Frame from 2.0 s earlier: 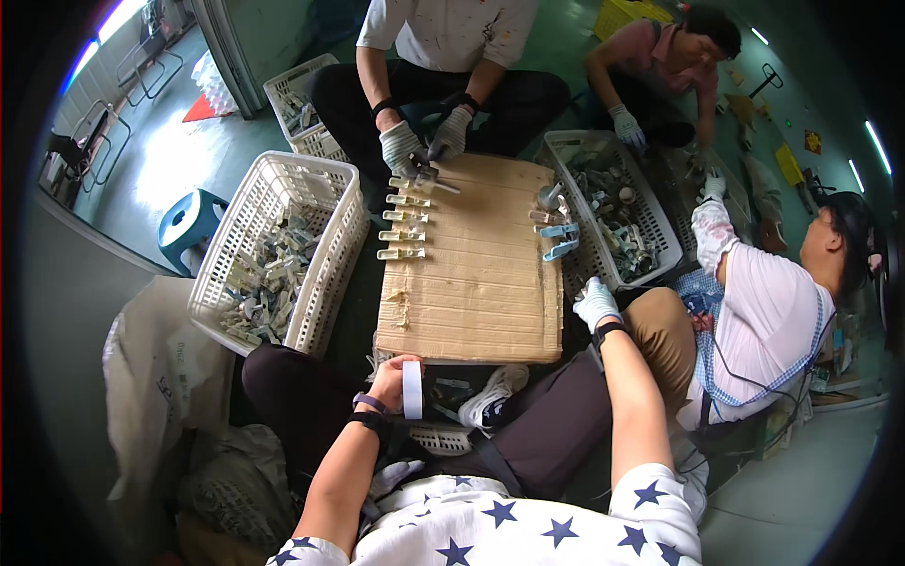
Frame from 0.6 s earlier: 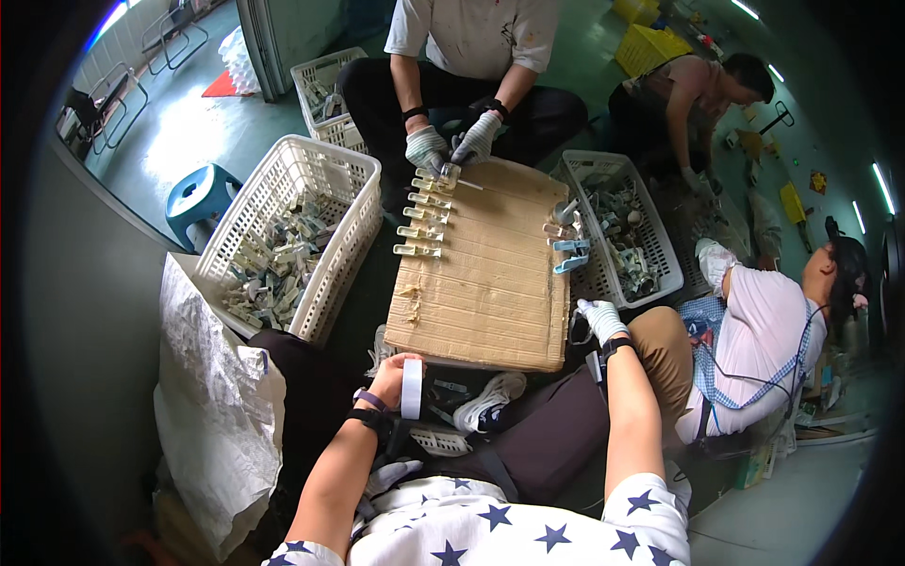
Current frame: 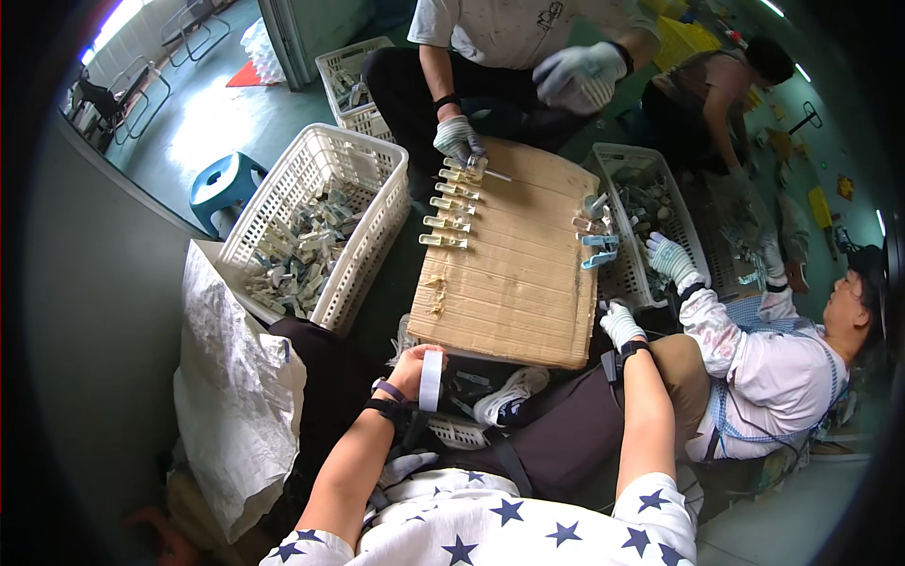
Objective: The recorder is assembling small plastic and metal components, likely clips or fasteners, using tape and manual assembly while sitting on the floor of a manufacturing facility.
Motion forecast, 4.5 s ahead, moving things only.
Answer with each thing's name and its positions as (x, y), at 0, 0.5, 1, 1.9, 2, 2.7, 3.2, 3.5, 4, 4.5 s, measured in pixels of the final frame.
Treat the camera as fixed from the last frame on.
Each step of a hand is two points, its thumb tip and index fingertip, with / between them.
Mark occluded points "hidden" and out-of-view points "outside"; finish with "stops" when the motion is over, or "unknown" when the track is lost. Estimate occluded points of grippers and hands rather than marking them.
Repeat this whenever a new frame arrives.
right hand: (605, 321)/(599, 308) (608, 304)/(604, 296) (612, 289)/(612, 282) (532, 305)/(531, 298) (531, 305)/(530, 297) (532, 303)/(530, 296) (531, 305)/(529, 298) (531, 304)/(529, 298) (528, 324)/(523, 324) (424, 405)/(421, 398)

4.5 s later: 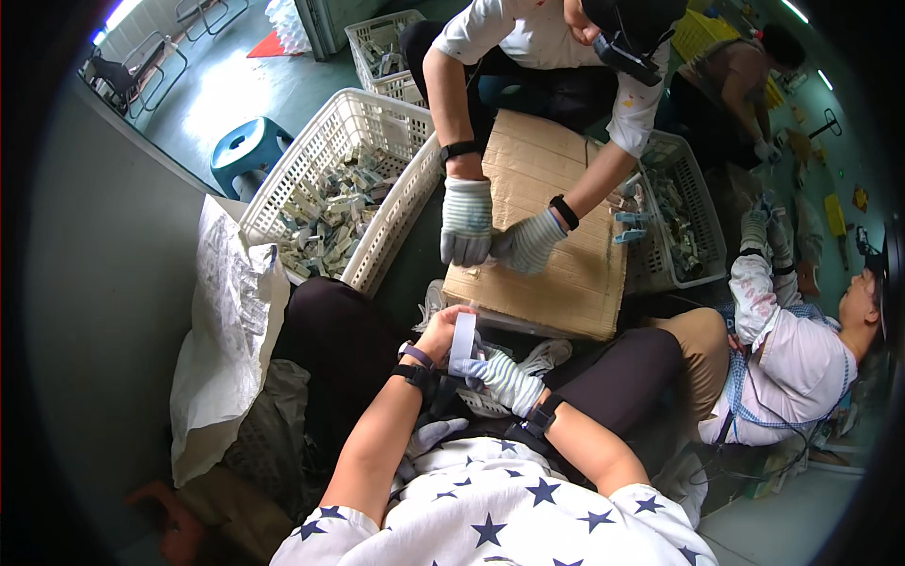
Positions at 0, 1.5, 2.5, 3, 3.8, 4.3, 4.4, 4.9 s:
white tape roll: (462, 344) (465, 347) (472, 350) (473, 355) (475, 354) (470, 369) stops
left hand: (476, 324)/(479, 317) (478, 326)/(481, 325) (486, 331)/(489, 328) (481, 336)/(488, 331) (488, 335)/(492, 333) (485, 356)/(487, 356) stops
right hand: (462, 366)/(458, 360) (460, 369)/(462, 371) (468, 364)/(463, 372) (508, 324)/(504, 313) (494, 322)/(492, 294) (491, 316)/(491, 271) (490, 315)/(491, 272) (485, 313)/(489, 284)

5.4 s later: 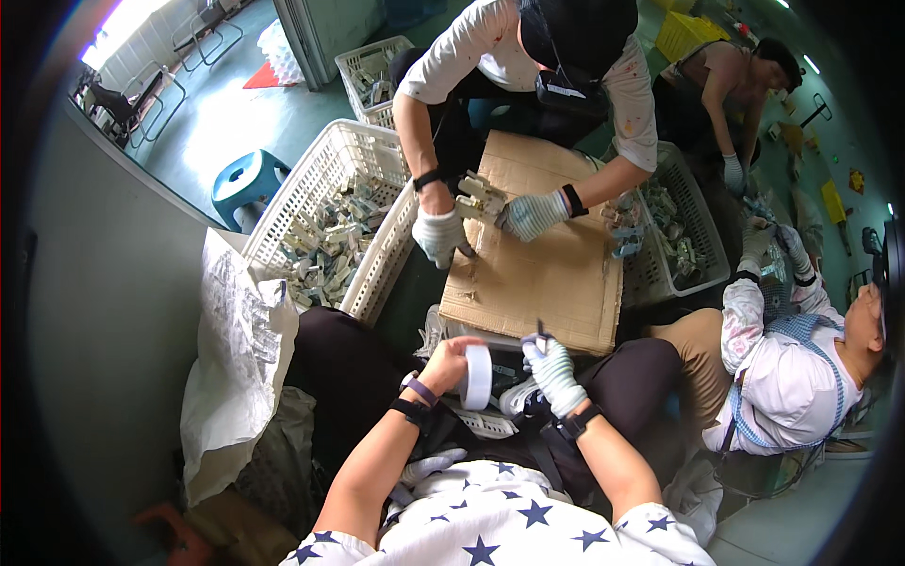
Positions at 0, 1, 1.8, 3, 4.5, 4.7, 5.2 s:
white tape roll: (475, 376) (517, 364) (534, 351) (533, 318) (459, 359) stops
small metal cutting blade: (540, 330) hidden hidden hidden (507, 338) (522, 329) hidden
left hand: (484, 359)/(490, 349) (520, 327)/(513, 285) (508, 178)/(487, 166) (517, 186)/(501, 158) (478, 339)/(481, 335) (482, 337)/(483, 339) (479, 345)/(480, 341)
right hand: (527, 346)/(526, 343) (516, 395)/(512, 378) (525, 410)/(532, 385) (533, 354)/(522, 339) (522, 344)/(523, 337) (526, 339)/(528, 329) (576, 232)/(586, 226)

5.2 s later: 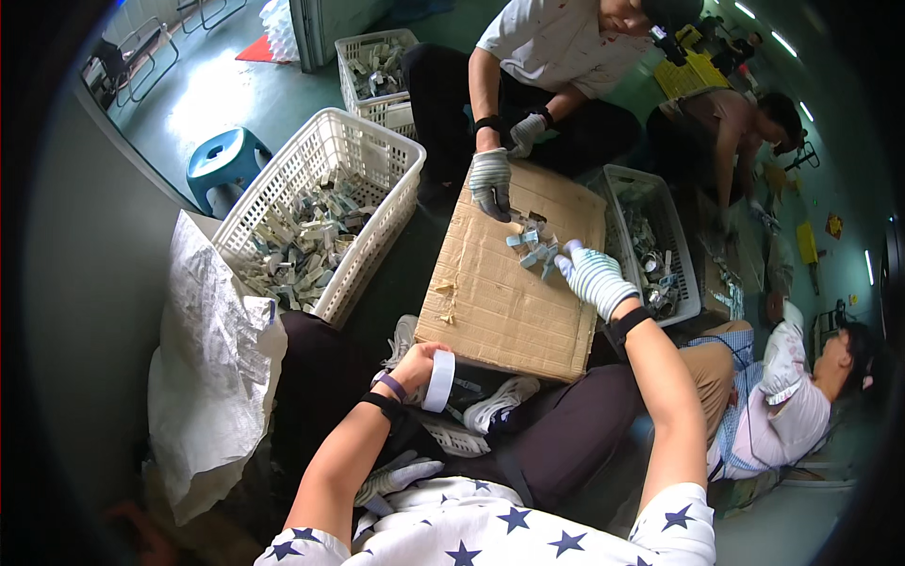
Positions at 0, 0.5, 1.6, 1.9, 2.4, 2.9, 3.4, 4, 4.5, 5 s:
taped strip of blue and pink clips: (534, 243) (541, 252) (549, 247) (554, 250) (563, 252) (545, 240) (531, 225) (561, 225) (563, 202) (586, 181)
small metal cutting blade: hidden hidden hidden hidden hidden (588, 269) (550, 249) (609, 261) (627, 234) (658, 203)
right hand: (566, 259)/(575, 254) (546, 263)/(534, 271) (548, 238)/(539, 246) (548, 242)/(540, 245) (565, 258)/(562, 262) (575, 263)/(591, 259) (540, 255)/(557, 242) (594, 260)/(595, 260) (605, 247)/(605, 248) (636, 218)/(633, 218)

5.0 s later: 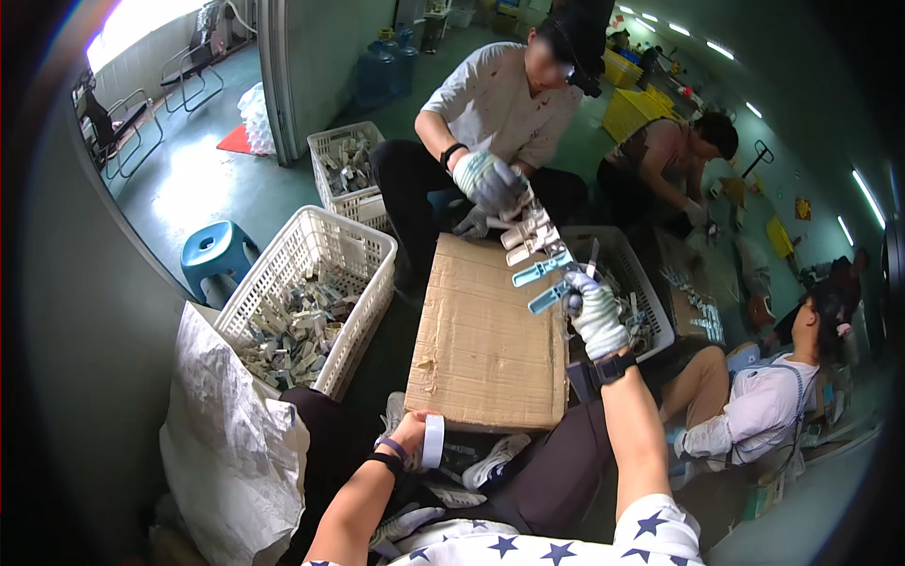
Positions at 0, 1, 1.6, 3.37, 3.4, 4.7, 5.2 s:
taped strip of blue and pink clips: (534, 249) (443, 218) (422, 219) (422, 219) (422, 219) (409, 271) (370, 278)
small metal cutting blade: (593, 256) hidden (497, 229) (544, 313) (548, 318) (454, 299) (407, 293)
right hand: (576, 273)/(573, 275) (479, 245)/(472, 240) (472, 232)/(481, 212) (551, 345)/(555, 334) (551, 350)/(555, 340) (438, 310)/(436, 311) (396, 307)/(398, 313)

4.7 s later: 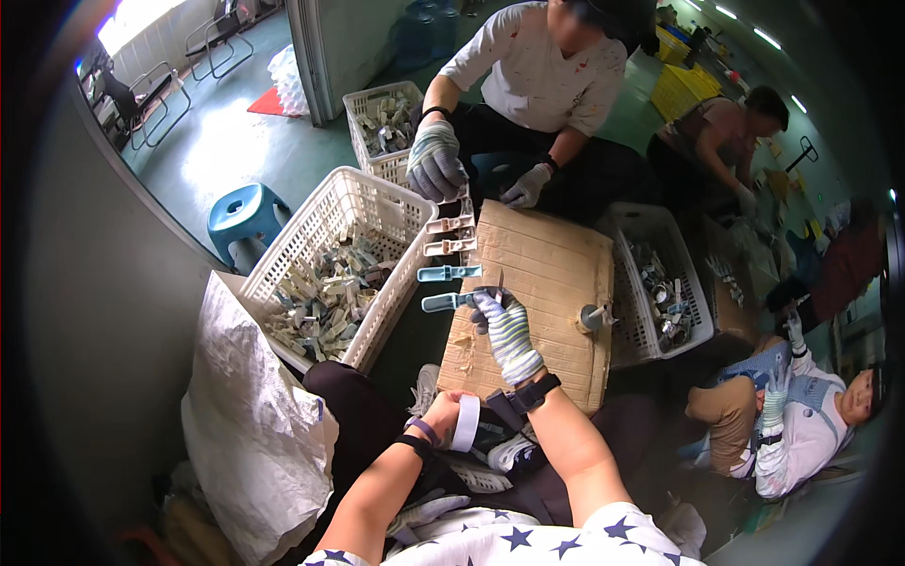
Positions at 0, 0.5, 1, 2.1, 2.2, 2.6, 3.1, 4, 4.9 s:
taped strip of blue and pink clips: (451, 249) (407, 257) (414, 254) (487, 266) (484, 259) (483, 241) (487, 250) stops
small metal cutting blade: (499, 283) (448, 275) (445, 285) (534, 303) (528, 296) hidden hidden hidden (505, 279)
right hand: (481, 295)/(479, 295) (435, 291)/(437, 296) (436, 302)/(439, 307) (518, 315)/(513, 315) (512, 302)/(509, 302) (505, 276)/(502, 280) (504, 282)/(502, 285) (496, 285)/(494, 290) (491, 292)/(514, 296)

